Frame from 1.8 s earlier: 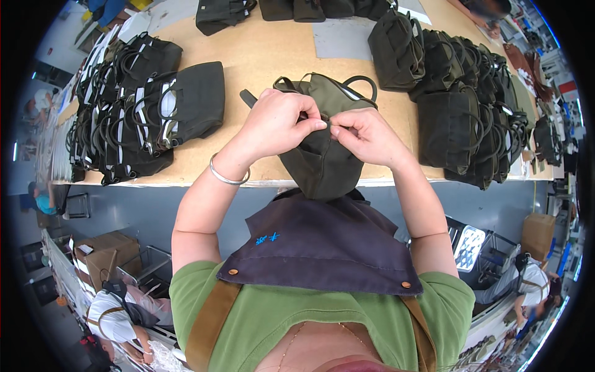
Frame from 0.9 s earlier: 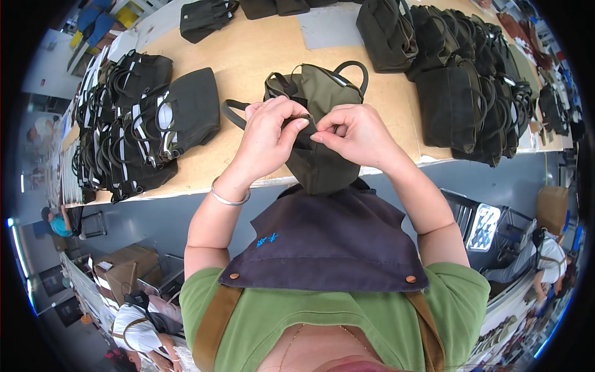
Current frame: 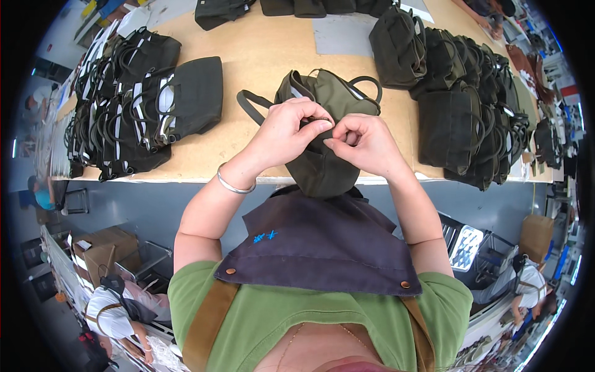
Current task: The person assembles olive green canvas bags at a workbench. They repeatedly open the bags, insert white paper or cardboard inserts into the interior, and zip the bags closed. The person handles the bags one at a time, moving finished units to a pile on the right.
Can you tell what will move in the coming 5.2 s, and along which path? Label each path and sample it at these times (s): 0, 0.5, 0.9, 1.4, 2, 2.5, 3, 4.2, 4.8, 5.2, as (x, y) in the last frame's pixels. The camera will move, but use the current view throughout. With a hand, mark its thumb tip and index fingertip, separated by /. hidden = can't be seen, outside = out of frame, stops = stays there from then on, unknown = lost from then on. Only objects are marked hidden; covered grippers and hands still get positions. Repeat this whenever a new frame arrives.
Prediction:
olive canvas bag with olive lining: (323, 135) (319, 135) (313, 138) (315, 138) (315, 137) (319, 110) (320, 107) (421, 127) stops
olive canvas bag with pale lining and brown zipper: (188, 97) (188, 97) (188, 97) (188, 97) (188, 97) (188, 97) (188, 97) (195, 98) (244, 58) (316, 88)
left hand: (322, 126)/(325, 123) (310, 132)/(307, 128) (302, 141)/(310, 125) (305, 139)/(306, 136) (312, 145)/(313, 144) (263, 133)/(251, 115) (330, 146)/(326, 120) (167, 109)/(157, 123) (214, 75)/(214, 76) (240, 97)/(244, 96)
right hand: (329, 142)/(339, 144) (345, 144)/(343, 116) (336, 145)/(327, 127) (338, 133)/(332, 129) (338, 145)/(335, 140) (383, 133)/(389, 122) (330, 112)/(333, 106) (413, 118)/(417, 113) (289, 110)/(297, 89) (339, 94)/(334, 98)

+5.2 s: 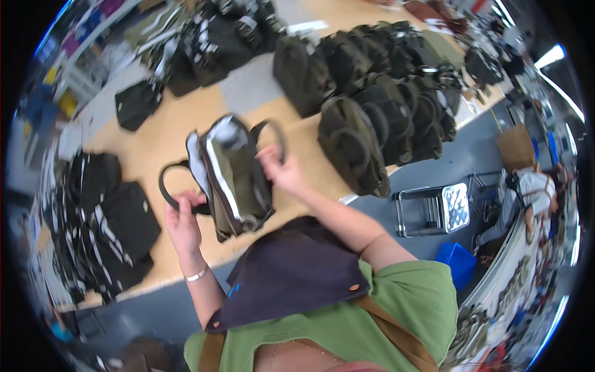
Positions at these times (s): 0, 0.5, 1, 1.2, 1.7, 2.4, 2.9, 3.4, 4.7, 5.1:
olive canvas bag with pale lining and brown zipper: (230, 179) (235, 194) (236, 193) (240, 193) (246, 191) (235, 189) (228, 192) (239, 192) (249, 192) (254, 189)
left hand: (182, 199)/(185, 196) (210, 205)/(211, 200) (216, 195)/(217, 190) (215, 192)/(216, 185) (270, 228)/(267, 220) (264, 217)/(261, 214) (248, 220)/(248, 220) (265, 226)/(271, 222) (270, 220)/(272, 220) (282, 227)/(284, 225)
right hand: (263, 155)/(261, 159) (296, 162)/(306, 151) (277, 195)/(272, 191) (283, 215)/(287, 207) (288, 211)/(283, 209) (274, 208)/(278, 204) (277, 201)/(275, 197) (289, 217)/(282, 207) (301, 233)/(295, 230) (313, 218)/(308, 214)

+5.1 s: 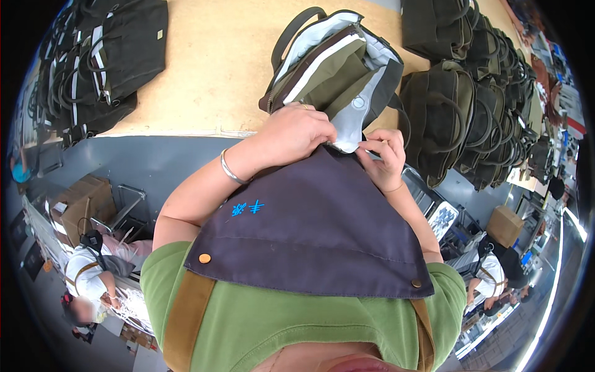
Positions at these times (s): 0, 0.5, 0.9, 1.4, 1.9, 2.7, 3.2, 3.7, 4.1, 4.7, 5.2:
olive canvas bag with pale lining and brown zipper: (335, 82) (335, 78) (332, 77) (331, 75) (332, 73) (332, 74) (333, 75) (332, 74) (328, 65) (321, 61) (349, 83)
left hand: (325, 139)/(329, 138) (330, 147)/(334, 134) (342, 141)/(335, 135) (351, 136)/(336, 132) (351, 142)/(339, 134) (343, 122)/(334, 120) (331, 150)/(333, 136) (316, 122)/(323, 120) (322, 111)/(321, 96) (297, 117)/(304, 113) (301, 97)/(304, 70)
right hand: (357, 150)/(361, 145) (371, 137)/(366, 133) (360, 139)/(363, 128) (356, 140)/(362, 136) (358, 138)/(365, 134) (361, 144)/(361, 138) (349, 145)/(353, 137) (341, 137)/(341, 136) (344, 93)/(349, 86) (333, 118)/(328, 98) (316, 85)/(314, 75)

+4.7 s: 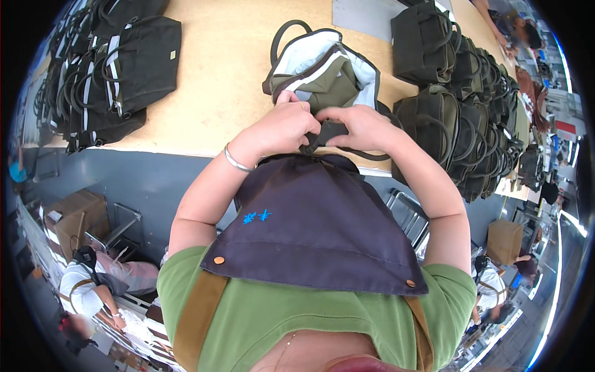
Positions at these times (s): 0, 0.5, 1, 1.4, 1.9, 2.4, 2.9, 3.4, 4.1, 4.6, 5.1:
olive canvas bag with pale lining and brown zipper: (324, 90) (349, 109) (349, 111) (342, 108) (342, 104) (344, 103) (345, 104) (344, 105) (349, 104) (354, 111) (339, 104)
left hand: (301, 142)/(307, 137) (305, 123)/(309, 98) (312, 121)/(310, 110) (307, 84)/(296, 84) (327, 111)/(335, 109) (341, 95)/(342, 99) (333, 128)/(339, 120) (325, 87)/(326, 84) (332, 142)/(331, 133) (369, 138)/(368, 129) (354, 98)/(366, 85)
right hand: (334, 142)/(329, 124) (319, 112)/(317, 103) (335, 117)/(335, 104) (369, 126)/(372, 123) (366, 118)/(364, 108) (356, 111)/(354, 109) (378, 98)/(372, 100) (364, 115)/(370, 114) (348, 142)/(351, 120) (392, 104)/(385, 94) (375, 90)/(373, 90)

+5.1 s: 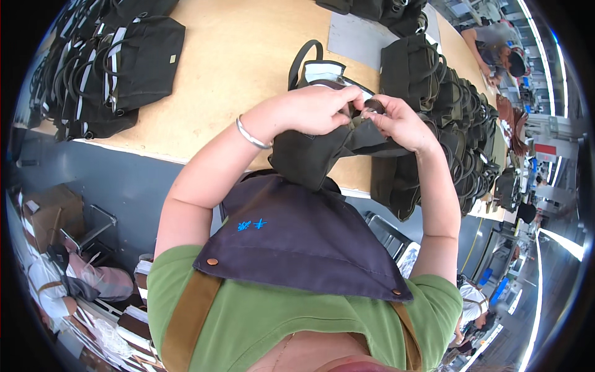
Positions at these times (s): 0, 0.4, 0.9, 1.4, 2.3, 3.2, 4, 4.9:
left hand: (345, 120)/(356, 110) (332, 104)/(342, 102) (349, 143)/(347, 135) (350, 154)/(348, 148) (353, 149)/(348, 144) (352, 151)/(346, 148) (351, 148)/(345, 144) (346, 149)/(342, 138)
right hand: (364, 114)/(362, 115) (364, 120)/(365, 126) (370, 128)/(357, 125) (368, 138)/(356, 133) (374, 142)/(360, 136) (380, 149)/(359, 144) (385, 145)/(361, 143) (364, 150)/(359, 144)

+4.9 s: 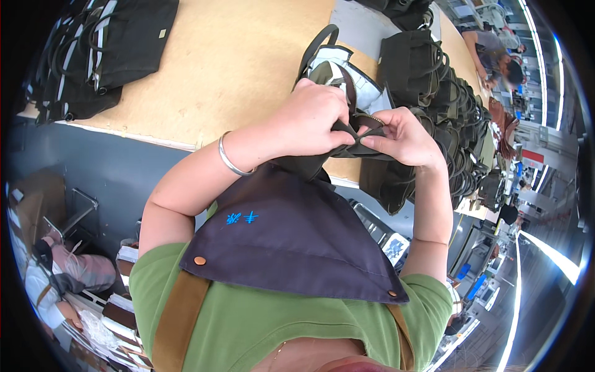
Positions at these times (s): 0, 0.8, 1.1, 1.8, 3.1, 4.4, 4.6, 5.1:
olive canvas bag with pale lining and brown zipper: (333, 116) (334, 114) (330, 111) (331, 111) (326, 113) (332, 77) (316, 89) (314, 88)
left hand: (345, 140)/(341, 127) (344, 144)/(345, 129) (342, 125)/(340, 114) (358, 112)/(356, 109) (348, 111)/(349, 101) (273, 82)/(290, 82) (291, 125)/(301, 117) (310, 98)/(314, 87)
right hand: (363, 142)/(358, 135) (356, 141)/(357, 130) (356, 137)/(362, 115) (366, 127)/(372, 123) (368, 123)/(381, 106) (368, 118)/(364, 97) (362, 121)/(353, 111) (342, 125)/(344, 114)

